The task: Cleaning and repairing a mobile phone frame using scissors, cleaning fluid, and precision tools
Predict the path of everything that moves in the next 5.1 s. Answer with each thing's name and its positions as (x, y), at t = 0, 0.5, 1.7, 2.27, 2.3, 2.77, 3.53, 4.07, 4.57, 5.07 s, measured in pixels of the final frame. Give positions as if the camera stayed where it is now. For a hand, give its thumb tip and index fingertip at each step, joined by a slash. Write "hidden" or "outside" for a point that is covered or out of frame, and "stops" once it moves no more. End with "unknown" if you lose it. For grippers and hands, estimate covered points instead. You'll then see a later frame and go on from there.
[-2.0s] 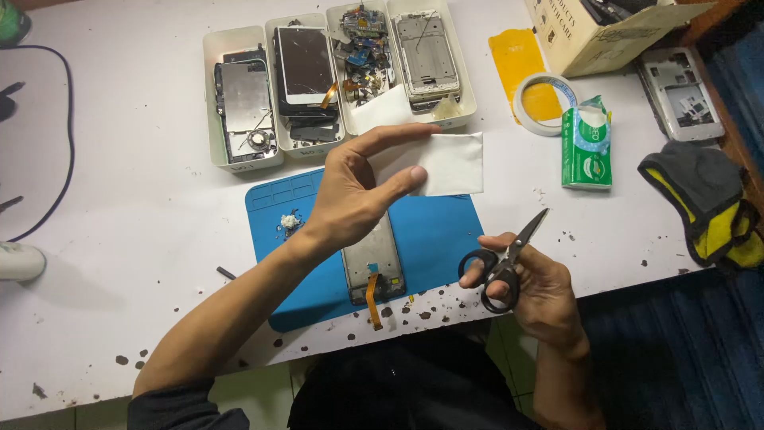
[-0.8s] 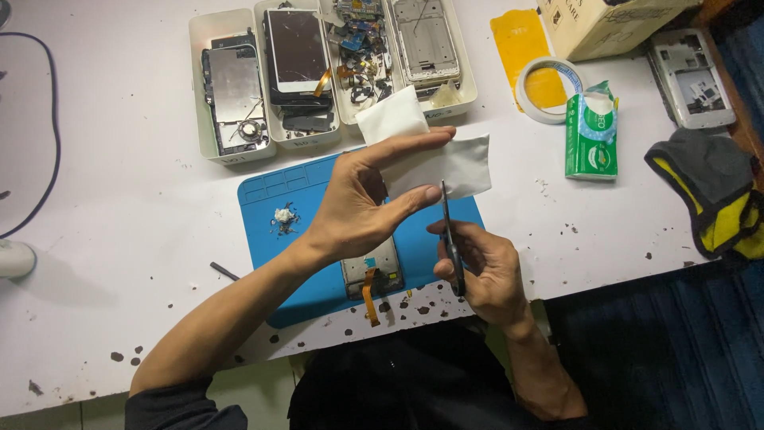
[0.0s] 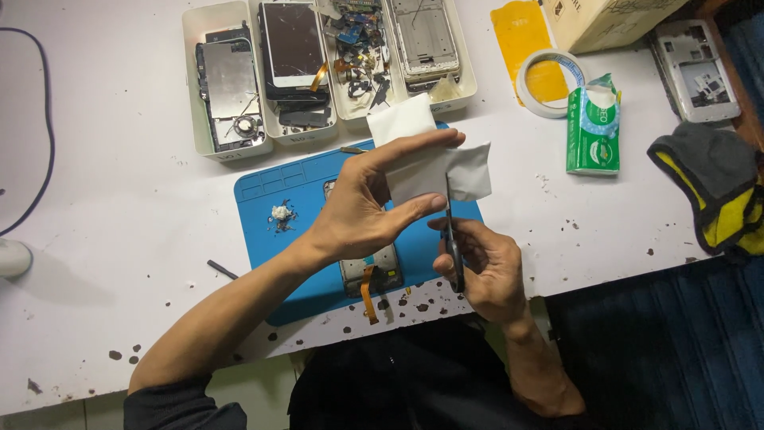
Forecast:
black-handled scissors: (451, 236) (457, 235) (461, 229) (462, 245) (464, 246) (564, 199) (519, 157) (511, 151) (495, 157) (499, 161)
larger white tissue sheet: (418, 161) (422, 172) (426, 178) (408, 171) (408, 171) (455, 148) (482, 150) stops
small white tissue square: hidden hidden (481, 185) (447, 202) (447, 206) (467, 228) (467, 228) (467, 228) (467, 228) (458, 234)
white spray bottle with orange trigger: (12, 259) (12, 259) (12, 259) (12, 259) (12, 259) (12, 259) (12, 259) (12, 259) outside outside
left hand: (445, 201)/(453, 133) (451, 211)/(463, 146) (457, 223)/(464, 146) (438, 212)/(446, 143) (437, 211)/(446, 143) (459, 168)/(472, 139) (420, 138)/(418, 141) unknown
right hand: (436, 258)/(432, 225) (441, 259)/(440, 229) (447, 256)/(442, 231) (466, 274)/(430, 238) (470, 275)/(428, 241) (544, 220)/(566, 213) (516, 172)/(524, 151) (519, 171)/(522, 165) (504, 197)/(511, 164) (460, 238)/(449, 220)

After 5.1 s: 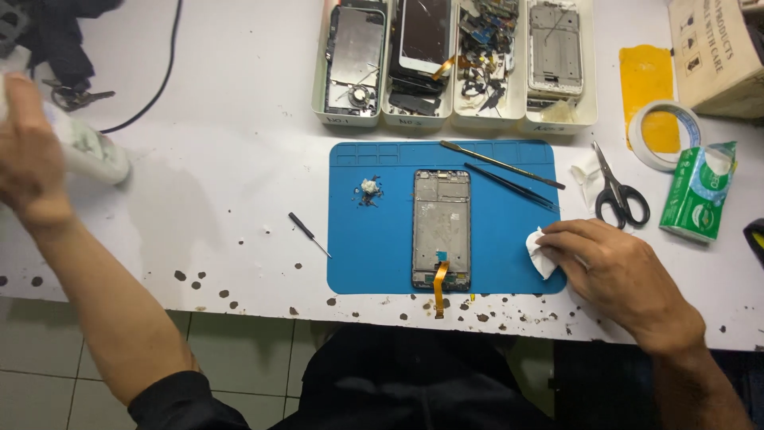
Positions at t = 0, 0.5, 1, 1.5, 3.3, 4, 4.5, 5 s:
small white tissue square: (542, 253) (420, 94) (402, 22) (404, 7) (447, 192) (445, 191) (446, 192) (441, 187)
white spray bottle with orange trigger: (69, 141) (223, 57) (250, 55) (193, 75) hidden hidden (94, 154) (94, 154)
left hand: (27, 77)/(35, 91) (277, 118)/(197, 7) (348, 43)/outside (357, 5)/outside unknown
right hand: (547, 257)/(539, 237) (444, 83)/(435, 69) (421, 31)/outside (427, 20)/outside (461, 208)/(446, 199) (456, 208)/(447, 201) (462, 204)/(447, 196) (458, 197)/(442, 195)

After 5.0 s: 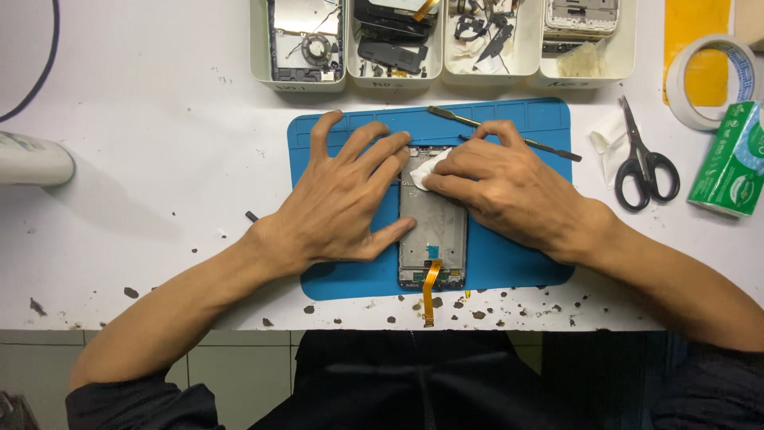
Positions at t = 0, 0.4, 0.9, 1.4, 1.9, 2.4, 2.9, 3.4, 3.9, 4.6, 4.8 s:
small white tissue square: (427, 171) (433, 174) (438, 171) (433, 169) (433, 165) (430, 162) (439, 157) (444, 161) (437, 174) (438, 171) (432, 166)
left hand: (414, 226)/(401, 160) (412, 227)/(410, 151) (410, 225)/(410, 150) (410, 225)/(410, 148) (410, 226)/(410, 150) (409, 224)/(412, 153) (407, 223)/(410, 153) (407, 220)/(409, 153) (424, 277)/(424, 218) (417, 277)/(426, 228) (415, 278)/(425, 228)
right hand: (449, 185)/(429, 183) (455, 178)/(430, 179) (459, 175)/(435, 178) (462, 182)/(434, 177) (465, 174)/(439, 169) (448, 170)/(442, 179) (453, 163)/(449, 173) (464, 166)/(460, 172) (457, 184)/(440, 178) (450, 226)/(438, 175) (447, 241)/(429, 175)

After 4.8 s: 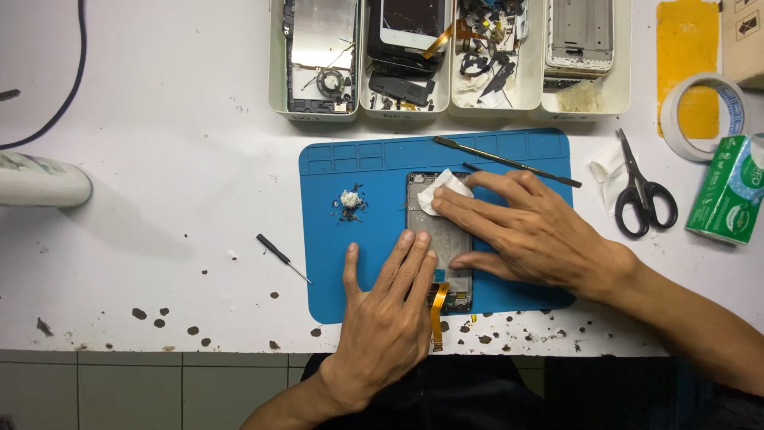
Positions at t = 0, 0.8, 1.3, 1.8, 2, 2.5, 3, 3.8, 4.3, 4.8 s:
small white tissue square: (442, 192) (462, 196) (438, 196) (443, 202) (448, 203) (448, 203) (439, 197) (442, 194) (448, 195) (479, 182)
right hand: (455, 266)/(439, 201) (475, 243)/(469, 207) (460, 246)/(445, 201) (461, 256)/(446, 203) (466, 256)/(450, 204) (469, 261)/(451, 206) (464, 268)/(442, 202) (464, 275)/(445, 202) (464, 270)/(446, 202) (495, 201)/(493, 179)

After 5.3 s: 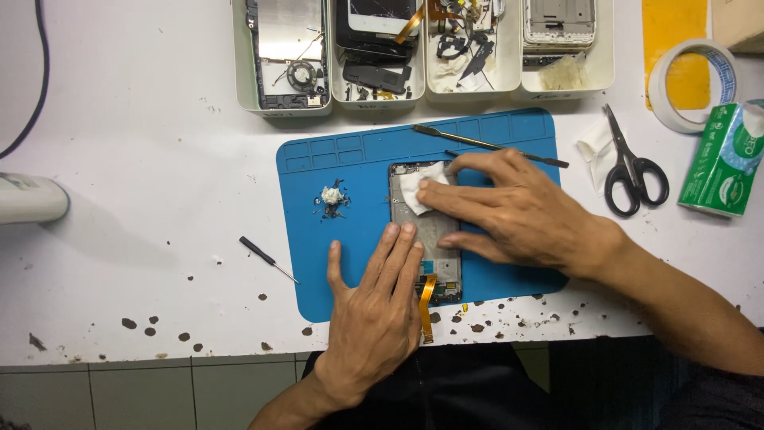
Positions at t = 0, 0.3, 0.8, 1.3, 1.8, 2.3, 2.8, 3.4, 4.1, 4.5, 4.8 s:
small white tissue square: (423, 189) (427, 186) (429, 185) (435, 192) (437, 194) (433, 193) (424, 190) (427, 191) (432, 196) (434, 196) (477, 173)
right hand: (444, 240)/(428, 193) (443, 245)/(429, 190) (441, 258)/(428, 193) (443, 246)/(430, 192) (454, 245)/(436, 196) (454, 251)/(435, 197) (443, 257)/(424, 194) (447, 263)/(428, 198) (458, 266)/(431, 197) (451, 236)/(436, 197) (483, 192)/(481, 174)

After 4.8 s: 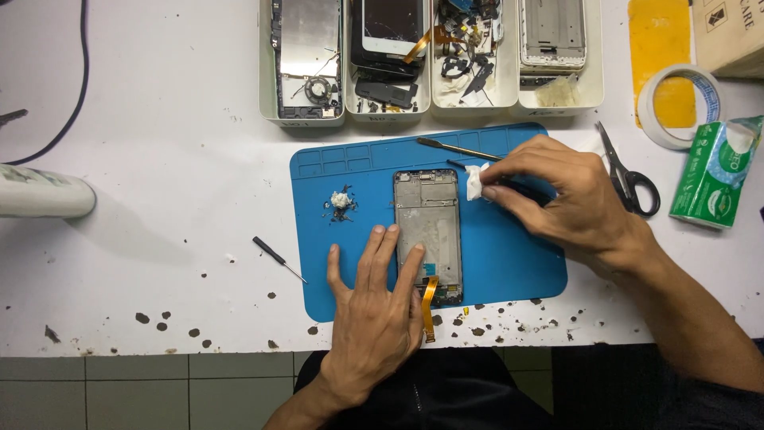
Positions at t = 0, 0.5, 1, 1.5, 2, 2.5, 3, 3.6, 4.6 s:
small white tissue square: (476, 182) (444, 187) (441, 189) (424, 194) (439, 196) (458, 186) (443, 189) stops
right hand: (482, 199)/(480, 182) (452, 220)/(441, 186) (447, 237)/(437, 193) (448, 257)/(424, 198) (453, 255)/(438, 197) (468, 192)/(467, 168) (459, 210)/(448, 194) (443, 191)/(440, 185) (451, 204)/(441, 189)

